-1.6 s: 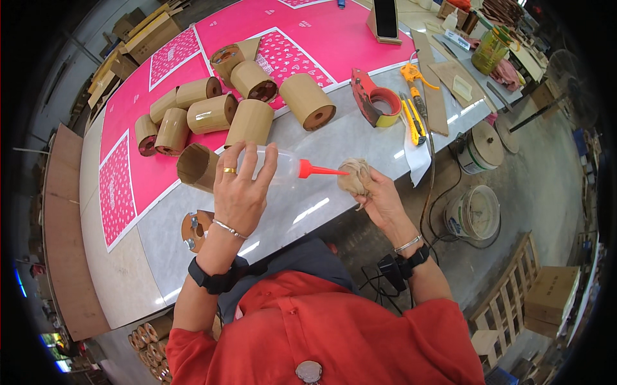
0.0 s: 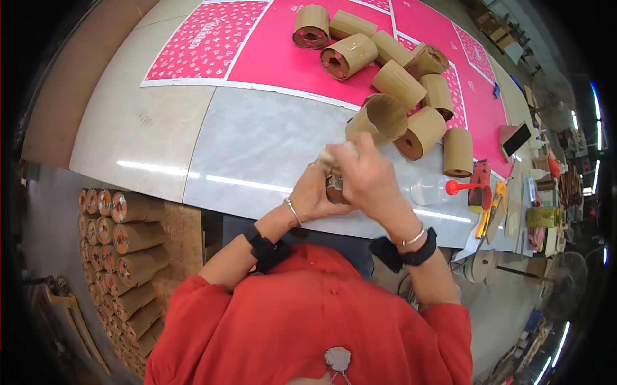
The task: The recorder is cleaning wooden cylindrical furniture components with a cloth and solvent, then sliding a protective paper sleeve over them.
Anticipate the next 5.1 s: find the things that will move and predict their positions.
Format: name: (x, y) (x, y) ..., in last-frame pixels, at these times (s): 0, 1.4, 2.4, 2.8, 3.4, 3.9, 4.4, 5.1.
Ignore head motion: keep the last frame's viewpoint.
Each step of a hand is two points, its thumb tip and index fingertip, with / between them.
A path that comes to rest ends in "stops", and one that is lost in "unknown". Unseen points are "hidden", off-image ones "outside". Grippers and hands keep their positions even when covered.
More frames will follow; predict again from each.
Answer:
beige cleaning cloth: (334, 156) (361, 151) (370, 155) (390, 162) (282, 184) (328, 143) (289, 170) (324, 145)
wooden cylinder with metal brackets: (336, 185) (348, 176) (351, 176) (334, 172) (309, 164) (305, 176) (317, 162) (304, 167)
left hand: (355, 212)/(347, 167) (353, 203)/(341, 152) (354, 203)/(342, 154) (330, 201)/(310, 151) (299, 198)/(275, 157) (307, 207)/(283, 165) (303, 199)/(285, 158) (300, 194)/(281, 152)
right hand: (343, 177)/(335, 156) (375, 159)/(371, 143) (373, 163)/(375, 149) (390, 164)/(392, 151) (295, 183)/(289, 166) (330, 152)/(331, 138) (300, 168)/(298, 158) (320, 158)/(320, 145)

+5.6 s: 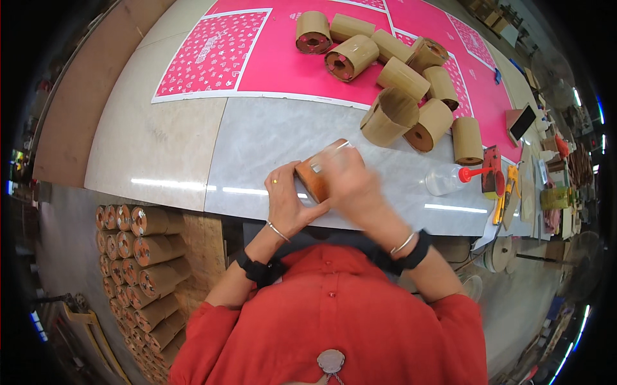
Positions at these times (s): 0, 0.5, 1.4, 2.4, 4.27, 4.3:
beige cleaning cloth: (328, 162) (332, 151) (345, 139) (304, 185) (312, 186) (301, 183)
wooden cylinder with metal brackets: (323, 169) (324, 178) (323, 167) (345, 181) (336, 173) (335, 173)
left hand: (323, 202)/(298, 161) (328, 203)/(307, 167) (324, 201)/(294, 155) (330, 212)/(317, 170) (341, 202)/(321, 154) (341, 202)/(323, 155)
right hand: (328, 175)/(324, 161) (328, 164)/(324, 154) (347, 148)/(346, 134) (313, 191)/(311, 174) (311, 203)/(307, 198) (311, 195)/(307, 189)

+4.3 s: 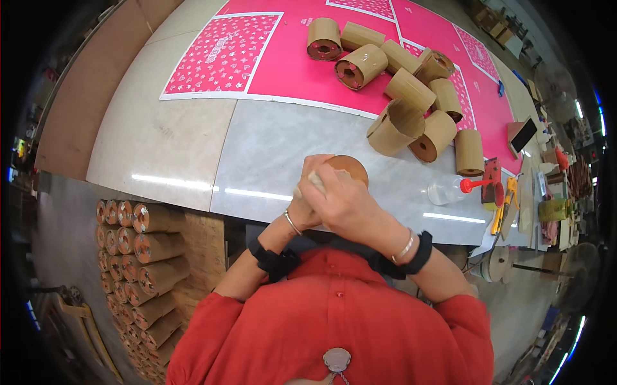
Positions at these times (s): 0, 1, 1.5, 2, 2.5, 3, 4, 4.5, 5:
beige cleaning cloth: (314, 183) (327, 177) (362, 209) (412, 176) stops
wooden cylinder with metal brackets: (344, 175) (343, 169) (340, 176) (331, 176) (408, 197) (408, 207) (382, 207) (376, 201) (379, 199)
brown paper sleeve: (395, 127) (395, 127) (395, 127) (395, 127) (395, 127) (374, 126) (319, 188) (312, 194) (313, 196)
left hand: (348, 204)/(334, 157) (350, 196)/(335, 152) (349, 201)/(333, 152) (343, 203)/(325, 151) (398, 221)/(401, 152) (371, 140)/(362, 131) (302, 178)/(309, 171) (305, 197)/(308, 180) (300, 202)/(309, 184)
right hand: (322, 194)/(319, 188) (328, 187)/(315, 167) (373, 218)/(367, 202) (405, 195)/(423, 170) (439, 207)/(409, 185) (429, 216)/(418, 196) (390, 220)/(403, 188) (390, 202)/(393, 183) (396, 192)/(391, 182)

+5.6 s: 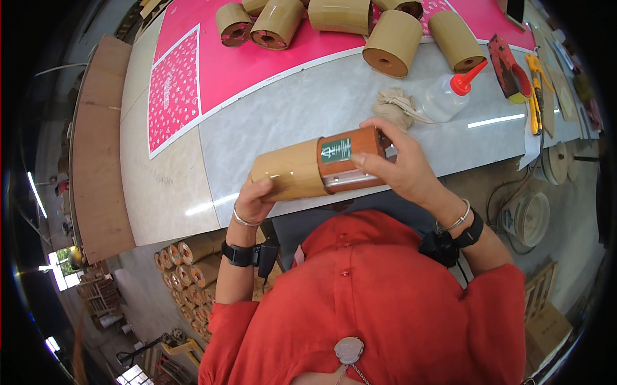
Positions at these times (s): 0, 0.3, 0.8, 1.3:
wooden cylinder with metal brackets: (347, 161) (342, 169) (326, 127) (291, 158)
brown paper sleeve: (287, 171) (288, 176) (305, 158) (290, 175)
left hand: (268, 180)/(282, 155) (272, 178)/(282, 158) (275, 160)/(283, 148) (248, 150)/(265, 132)
right hand: (360, 153)/(363, 137) (352, 168)/(360, 137) (313, 146)/(335, 95) (269, 143)/(297, 126)

